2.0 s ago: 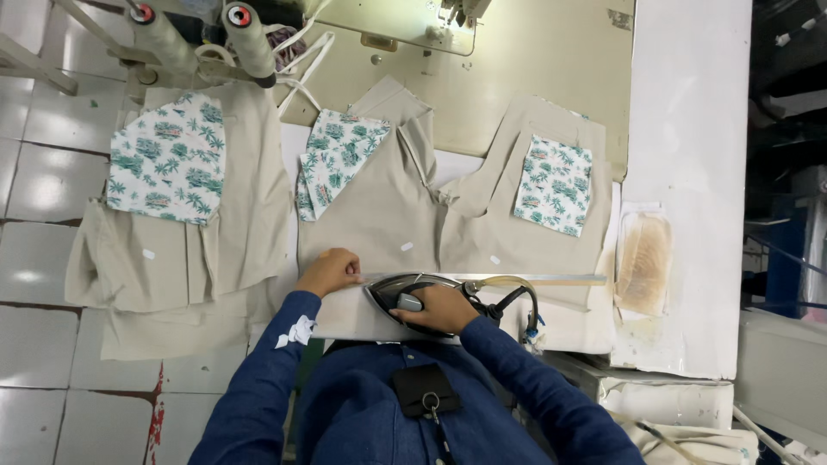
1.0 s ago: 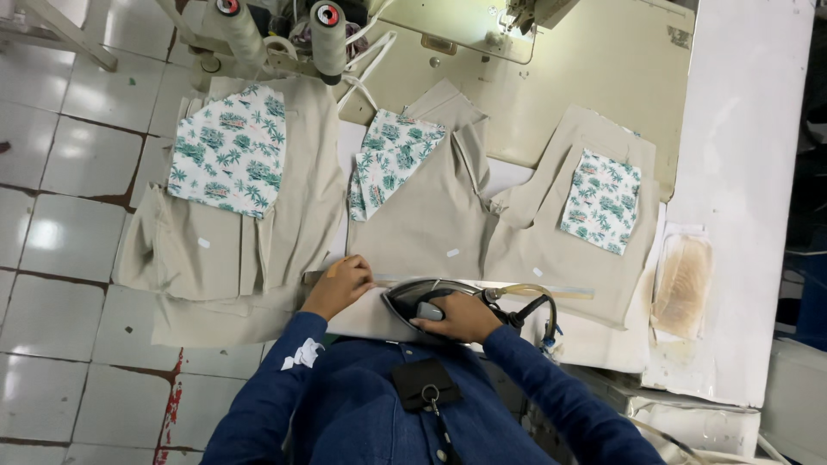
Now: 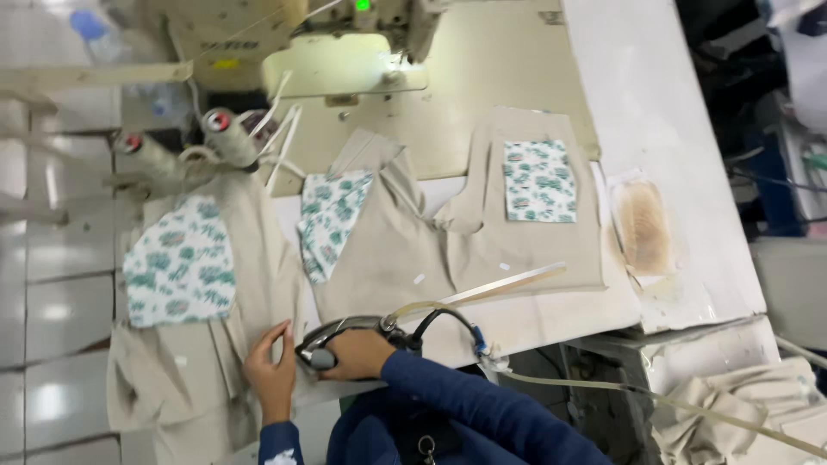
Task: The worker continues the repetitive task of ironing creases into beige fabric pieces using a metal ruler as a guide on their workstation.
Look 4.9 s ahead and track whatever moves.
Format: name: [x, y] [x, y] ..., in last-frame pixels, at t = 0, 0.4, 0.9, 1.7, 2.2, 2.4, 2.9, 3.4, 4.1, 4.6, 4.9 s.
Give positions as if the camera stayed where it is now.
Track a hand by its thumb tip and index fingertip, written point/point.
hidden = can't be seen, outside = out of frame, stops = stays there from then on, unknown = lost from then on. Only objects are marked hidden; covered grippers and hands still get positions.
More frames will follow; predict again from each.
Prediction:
black steam iron: [351, 346] [397, 337] [589, 318] [650, 237] stops
long metal ruler: [446, 300] [446, 300] [445, 303] [463, 337] [470, 336] stops
small white sticker: [505, 267] [505, 267] [505, 267] [505, 267] [501, 267] [499, 266] [494, 265] [538, 262] hidden hidden hidden
small white sticker: [419, 278] [419, 278] [419, 278] [419, 278] [419, 278] [419, 278] [419, 278] [419, 278] [413, 279] [409, 280] [423, 314]
left hand: [287, 329]/[290, 324] [339, 301]/[338, 297] [432, 309]/[428, 309] [488, 354]/[482, 332] [483, 286]/[480, 274] [484, 290]/[480, 276] [480, 295]/[479, 276] [479, 303]/[474, 292] [397, 307]/[394, 301] [398, 306]/[394, 298] [391, 257]/[390, 273]
right hand: [314, 379]/[325, 352] [375, 367]/[391, 345] [604, 276]/[627, 300] [653, 192]/[677, 185] [495, 277]/[492, 275] [492, 279]/[491, 276] [493, 271]/[497, 272] [540, 263]/[539, 267] [410, 300]/[412, 291] [406, 286]/[410, 280] [399, 321]/[399, 315]

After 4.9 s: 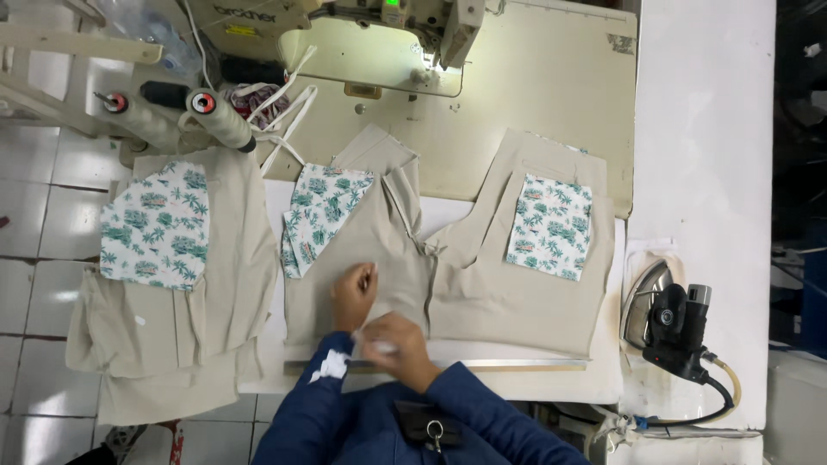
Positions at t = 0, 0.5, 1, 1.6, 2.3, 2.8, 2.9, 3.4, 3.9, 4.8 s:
black steam iron: [667, 320] [667, 320] [667, 320] [667, 320] [667, 320] [667, 320] [667, 320] [667, 320] [664, 325] [563, 305]
beige shorts piece with printed pockets: [433, 265] [434, 266] [442, 257] [422, 197] [420, 233] [399, 241] [406, 265] [427, 288] [429, 283] [421, 284]
left hand: [375, 268]/[370, 284] [346, 187]/[349, 185] [374, 176]/[373, 165] [288, 196]/[280, 200] [313, 319]/[309, 322] [428, 342]/[435, 333] [433, 368]/[435, 357] [405, 325]/[409, 321] [380, 330]/[339, 321] [403, 335]/[366, 321]
right hand: [359, 344]/[361, 338] [545, 209]/[546, 180] [537, 184]/[552, 145] [631, 170]/[641, 154] [535, 326]/[528, 311] [461, 334]/[456, 317] [453, 373]/[453, 374] [522, 314]/[520, 307] [669, 300]/[675, 317] [554, 293]/[574, 310]

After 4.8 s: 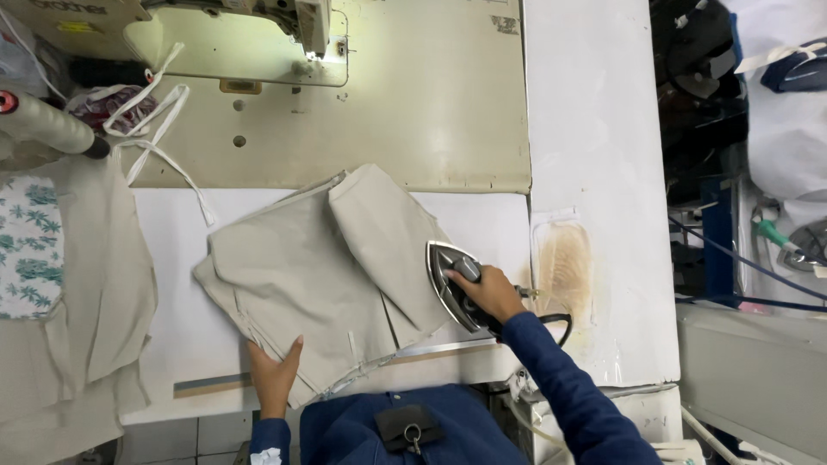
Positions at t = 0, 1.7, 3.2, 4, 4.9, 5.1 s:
black steam iron: [465, 287] [567, 293] stops
long metal ruler: [394, 355] [394, 355] [394, 355] [394, 355] [342, 381] [383, 377]
beige shorts piece with printed pockets: [329, 284] outside hidden hidden hidden hidden
beige shorts piece with printed pockets: [65, 284] [65, 284] [60, 305] [297, 195] [327, 266] [327, 266]
left hand: [300, 337]/[262, 328] [327, 337]/[334, 322] outside/[56, 380] outside [302, 385]/[295, 370] [346, 375]/[338, 373]
right hand: [446, 274]/[470, 290] outside [166, 312]/[165, 285] [573, 222]/[549, 191] [410, 374]/[416, 357] [455, 362]/[454, 356]

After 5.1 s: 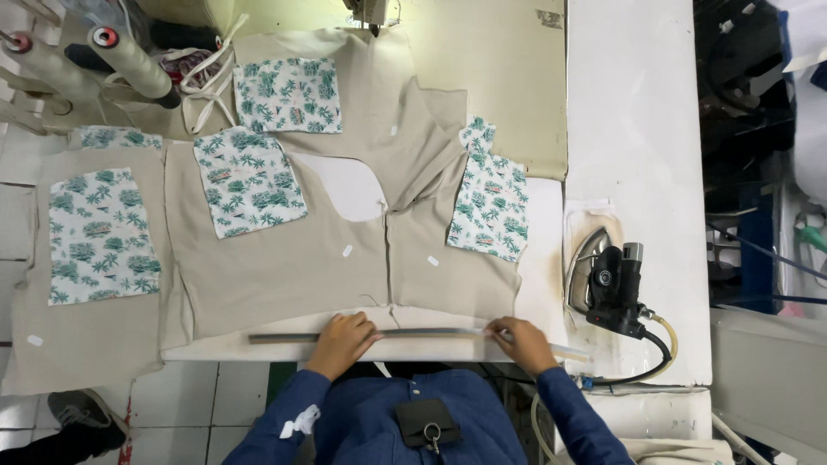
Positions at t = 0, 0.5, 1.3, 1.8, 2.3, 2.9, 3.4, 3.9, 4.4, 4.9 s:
black steam iron: [605, 284] [605, 284] [605, 284] [605, 282] [540, 336] [471, 332] [464, 328] [430, 325] [413, 319] [375, 312]
long metal ruler: [420, 335] [384, 288] [362, 294] [372, 293] [368, 292] [396, 293] [401, 291] [397, 292] [391, 293] [386, 284]
left hand: [381, 335]/[373, 333] [363, 282]/[350, 264] [489, 310]/[489, 309] [488, 306]/[491, 309] [490, 308]/[493, 307] [412, 302]/[402, 297] [388, 298]/[385, 299] [388, 288]/[386, 291] [350, 304]/[345, 302] [320, 307]/[312, 306]
right hand: [488, 333]/[487, 328] [501, 313]/[495, 296] [505, 317]/[509, 306] [630, 240]/[619, 252] [526, 344]/[536, 337] [449, 338]/[460, 330] [438, 334]/[452, 328] [400, 333]/[417, 327] [381, 331]/[397, 323] [335, 330]/[357, 323]

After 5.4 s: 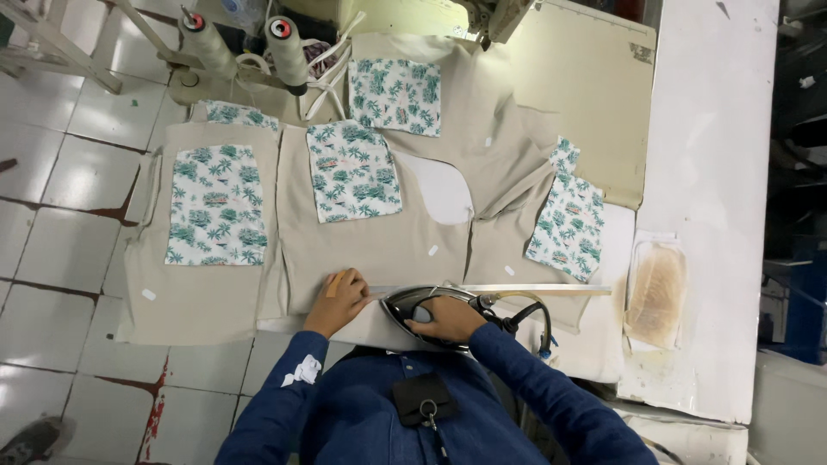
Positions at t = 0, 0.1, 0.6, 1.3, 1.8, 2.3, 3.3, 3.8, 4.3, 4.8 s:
black steam iron: [434, 316] [424, 316] [392, 311] [395, 315] [384, 314] [341, 314] [446, 310] [648, 327] [658, 314] [658, 314]
long metal ruler: [465, 289] [467, 290] [460, 289] [415, 289] [405, 285] [395, 287] [401, 283] [435, 260] [439, 314] [435, 270]
beige shorts piece with printed pockets: [452, 234] [452, 234] [452, 234] [452, 234] [452, 234] [452, 234] [452, 234] [452, 234] [452, 234] [451, 216]
left hand: [373, 298]/[363, 298] [365, 298]/[356, 299] [309, 300]/[302, 302] [288, 297]/[288, 294] [312, 304]/[305, 306] [282, 296]/[287, 290] [363, 274]/[369, 264] [427, 280]/[422, 278] [414, 347]/[426, 322] [326, 208]/[313, 203]
right hand: [402, 323]/[418, 318] [392, 325]/[410, 320] [363, 319]/[383, 314] [364, 322]/[385, 318] [354, 331]/[374, 323] [302, 335]/[325, 320] [417, 309]/[430, 305] [658, 293]/[658, 313] [511, 196]/[519, 180] [373, 176]/[364, 162]

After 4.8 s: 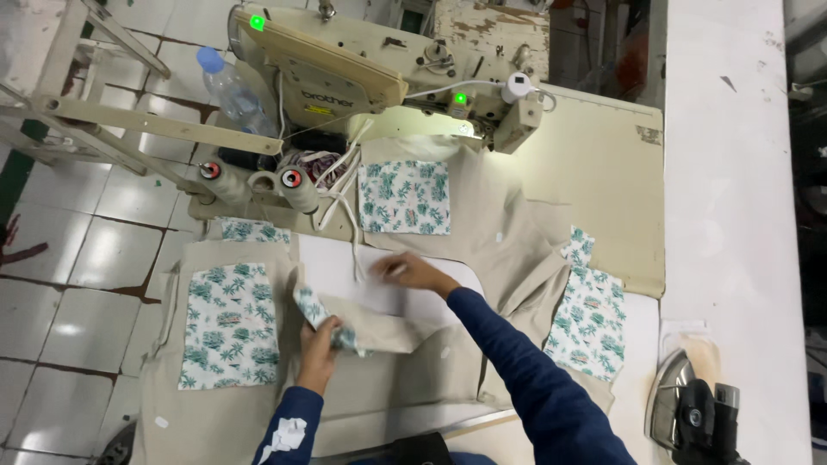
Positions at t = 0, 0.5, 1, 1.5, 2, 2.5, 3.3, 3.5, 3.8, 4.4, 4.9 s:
long metal ruler: [459, 426] [459, 426] [418, 458] [503, 453] outside outside outside outside outside outside outside
beige shorts piece with printed pockets: [465, 316] [461, 308] [483, 324] [491, 343] [541, 351] [566, 341] [462, 292] [461, 294] [457, 294] [453, 333] [456, 334]
left hand: [338, 319]/[325, 311] [307, 332]/[331, 322] [427, 453]/[423, 417] [471, 463]/[468, 456] [583, 315]/[570, 290] [457, 292]/[450, 270] [369, 313]/[351, 295] [329, 339]/[304, 330] [318, 328]/[307, 326] [301, 403]/[308, 401] [433, 449]/[424, 440]
right hand: [385, 290]/[374, 275] [399, 325]/[400, 312] [454, 354]/[441, 343] [462, 393]/[463, 359] outside outside [582, 330]/[603, 310] [599, 375]/[616, 372] [601, 358]/[607, 361] [610, 425]/[607, 414] [516, 460]/[523, 456]

